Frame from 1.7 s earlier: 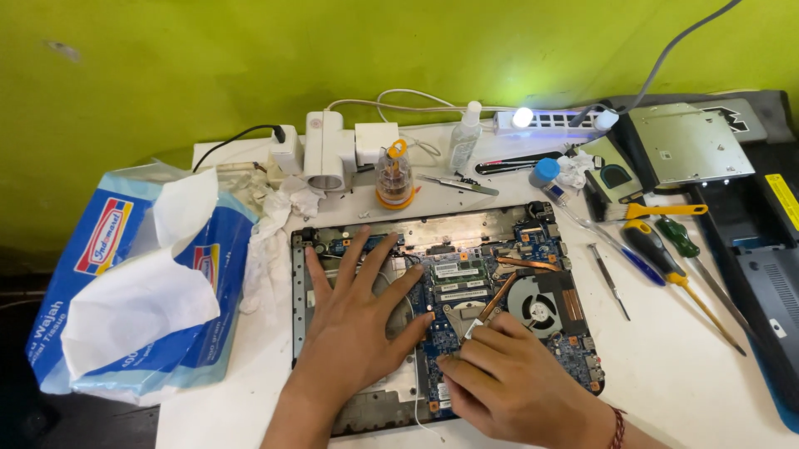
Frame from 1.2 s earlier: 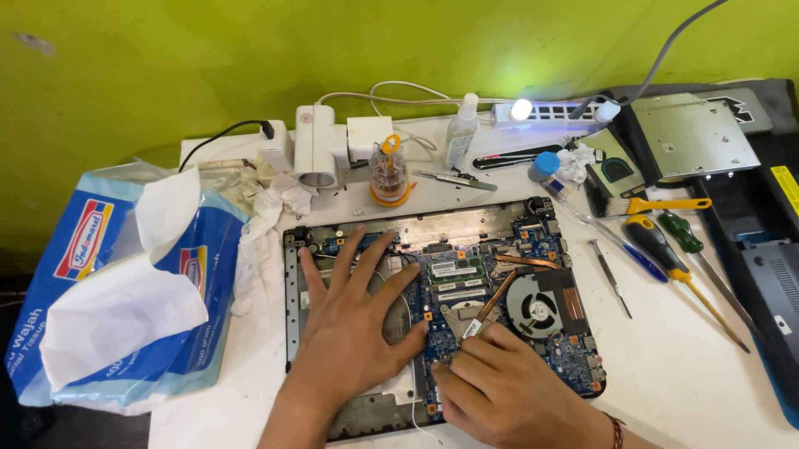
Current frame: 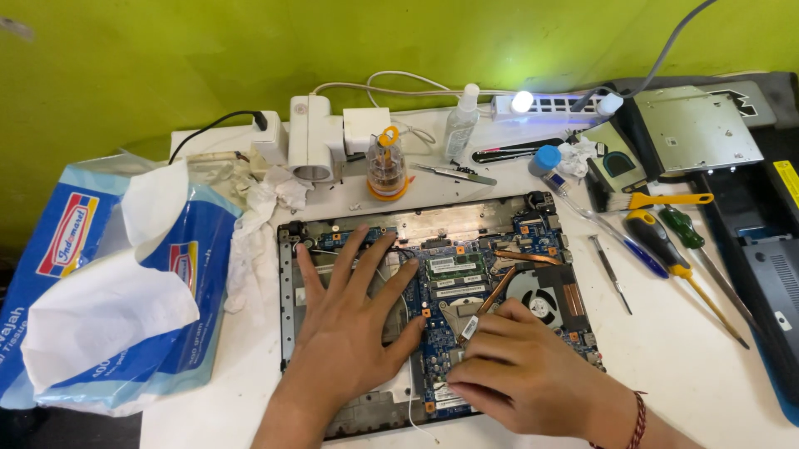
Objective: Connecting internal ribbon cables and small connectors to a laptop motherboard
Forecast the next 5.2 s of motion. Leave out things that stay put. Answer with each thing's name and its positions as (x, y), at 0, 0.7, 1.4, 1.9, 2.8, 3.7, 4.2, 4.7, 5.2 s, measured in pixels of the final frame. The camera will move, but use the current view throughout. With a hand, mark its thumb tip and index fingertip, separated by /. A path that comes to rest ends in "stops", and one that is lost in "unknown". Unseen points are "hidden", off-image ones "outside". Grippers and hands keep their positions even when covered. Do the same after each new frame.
thin black antenna wire: (422, 294) (421, 296) (419, 315) (415, 316) (412, 321) stops
left hand: (424, 316)/(415, 265) (422, 318)/(415, 266) (437, 392)/(434, 274) (434, 384)/(434, 274) (437, 382)/(433, 270) (436, 382)/(431, 271) (437, 378)/(431, 270) (440, 384)/(430, 270) (437, 379)/(431, 270)
right hand: (445, 385)/(452, 386) (444, 379)/(446, 379) (441, 377)/(448, 380) (439, 375)/(445, 377) (440, 374)/(445, 375) (441, 361)/(449, 364) (437, 369)/(449, 365) (437, 380)/(453, 376) (438, 376)/(452, 377)

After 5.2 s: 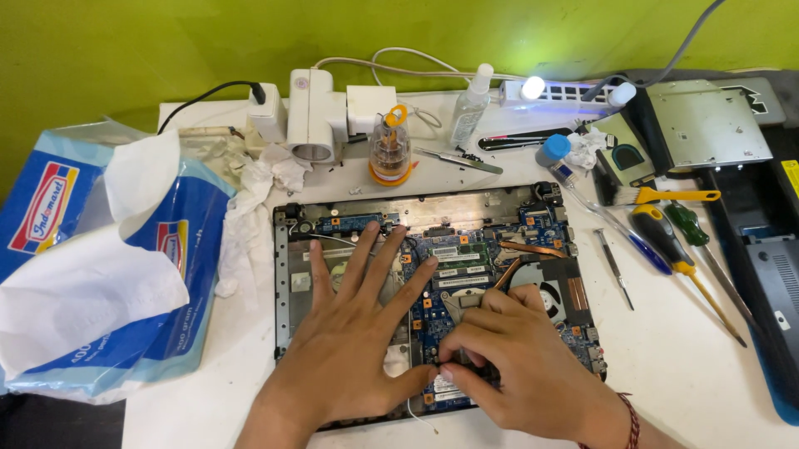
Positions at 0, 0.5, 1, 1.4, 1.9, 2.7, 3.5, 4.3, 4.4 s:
thin white antenna wire: (409, 327) (409, 327) (409, 327) (409, 327) (409, 327) (409, 327) (407, 314) (454, 298) (445, 278)
left hand: (436, 370)/(437, 259) (437, 372)/(438, 259) (436, 372)/(437, 259) (436, 371)/(436, 261) (437, 367)/(438, 261) (413, 307)/(404, 246) (345, 271)/(351, 270) (275, 247)/(291, 222) (281, 246)/(294, 222)
right hand: (440, 368)/(453, 369) (444, 362)/(448, 355) (442, 364)/(449, 360) (442, 364)/(448, 361) (442, 365)/(451, 366) (448, 353)/(450, 355) (432, 379)/(446, 384) (472, 306)/(482, 303) (451, 306)/(458, 288)

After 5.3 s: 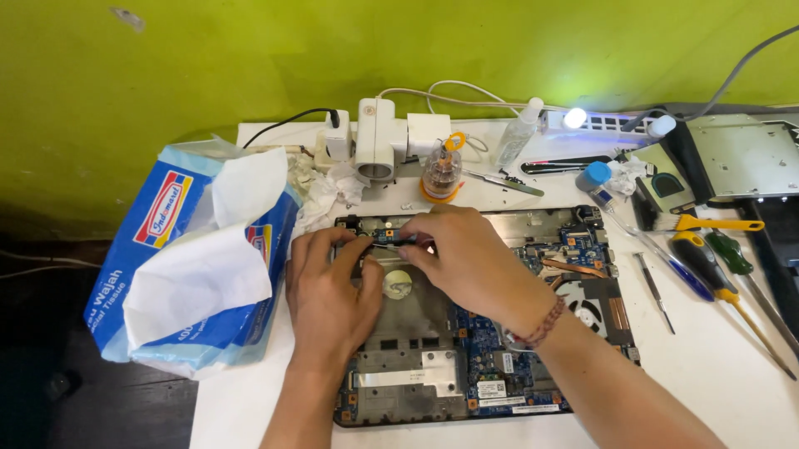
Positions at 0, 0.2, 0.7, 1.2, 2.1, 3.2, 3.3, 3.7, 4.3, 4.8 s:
thin white antenna wire: (399, 247) (384, 244) (383, 245) (383, 245) (384, 244) (379, 244) (379, 244) (397, 237) (422, 228) (422, 233)
thin black antenna wire: (386, 246) (374, 246) (373, 248) (375, 249) (377, 247) (361, 245) (361, 244) (377, 244) (397, 244) (402, 244)
left hand: (362, 256)/(370, 244) (358, 258)/(365, 243) (362, 260)/(372, 247) (365, 262)/(374, 249) (366, 260)/(375, 251) (370, 262)/(378, 254) (371, 261)/(378, 254) (372, 263)/(375, 250) (380, 269)/(383, 250) (385, 271)/(393, 250)
right hand: (407, 252)/(401, 242) (394, 241)/(399, 238) (391, 246)/(400, 243) (394, 244)/(398, 241) (393, 244)/(401, 243) (387, 239)/(396, 236) (387, 239)/(396, 235) (384, 241)/(401, 238) (415, 237)/(419, 233) (414, 240)/(425, 242)

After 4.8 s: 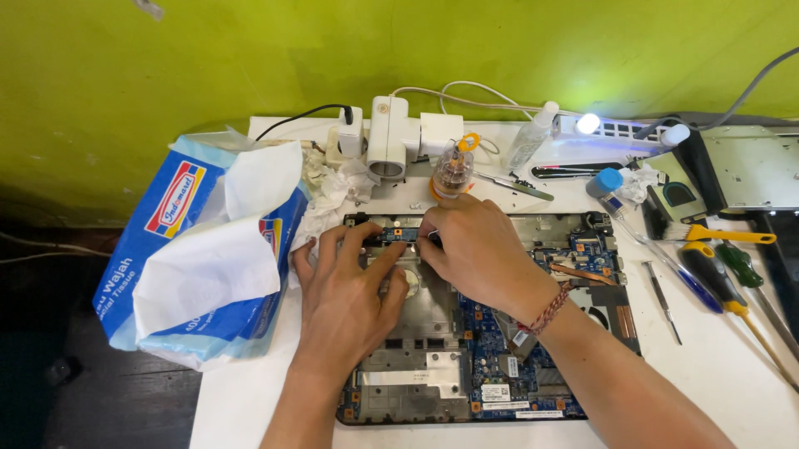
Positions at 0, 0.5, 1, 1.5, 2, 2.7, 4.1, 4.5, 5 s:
thin white antenna wire: (431, 233) (429, 229) (448, 232) (446, 233) (442, 229) (456, 231) (463, 224) (462, 225) (448, 228)
thin black antenna wire: (412, 243) (412, 243) (424, 243) (424, 242) (424, 243) (434, 244) (444, 245) (443, 245) (438, 242)
left hand: (392, 270)/(401, 249) (395, 268)/(401, 250) (416, 273)/(409, 245) (417, 270)/(417, 245) (416, 267)/(418, 249) (433, 284)/(423, 247) stops
right hand: (422, 240)/(433, 242) (424, 236)/(430, 234) (436, 238)/(443, 238) (431, 237)/(439, 243) (433, 236)/(437, 235) (440, 236)/(448, 244) (452, 230)/(450, 232) (456, 234)/(452, 234) (451, 236)/(449, 233)

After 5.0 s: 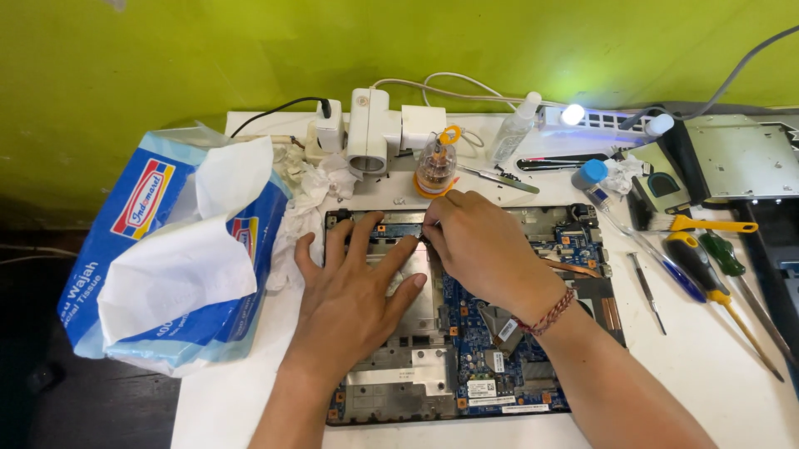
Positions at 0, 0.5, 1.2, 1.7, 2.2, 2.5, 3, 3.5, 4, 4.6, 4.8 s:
left hand: (419, 277)/(411, 244) (413, 277)/(407, 243) (414, 278)/(408, 242) (411, 275)/(411, 242) (418, 272)/(418, 246) (427, 283)/(420, 243) (409, 271)/(404, 242) (413, 272)/(417, 240) (409, 270)/(412, 243) (409, 235)/(409, 235) (414, 240)/(406, 233)
right hand: (435, 232)/(433, 229) (430, 226)/(437, 231) (434, 230)/(451, 237) (447, 234)/(449, 229) (440, 225)/(449, 236) (439, 229)/(447, 242) (432, 232)/(436, 236) (424, 238)/(437, 233) (431, 226)/(434, 237) (449, 221)/(445, 221) (450, 223)/(446, 223)

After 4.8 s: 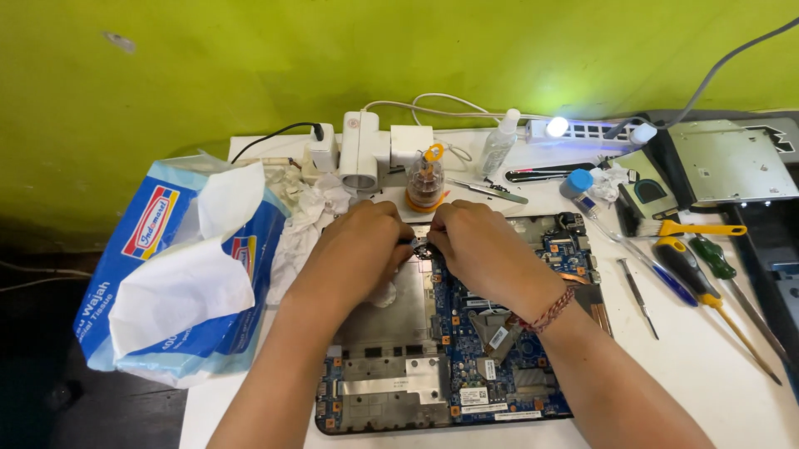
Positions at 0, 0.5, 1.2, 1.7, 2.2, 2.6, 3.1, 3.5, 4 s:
left hand: (405, 254)/(398, 247) (402, 247)/(401, 241) (405, 251)/(401, 245) (407, 244)/(406, 243) (410, 247)/(404, 240) (399, 243)/(405, 243) (396, 248)/(403, 244) (400, 261)/(398, 254) (414, 300)/(407, 258)

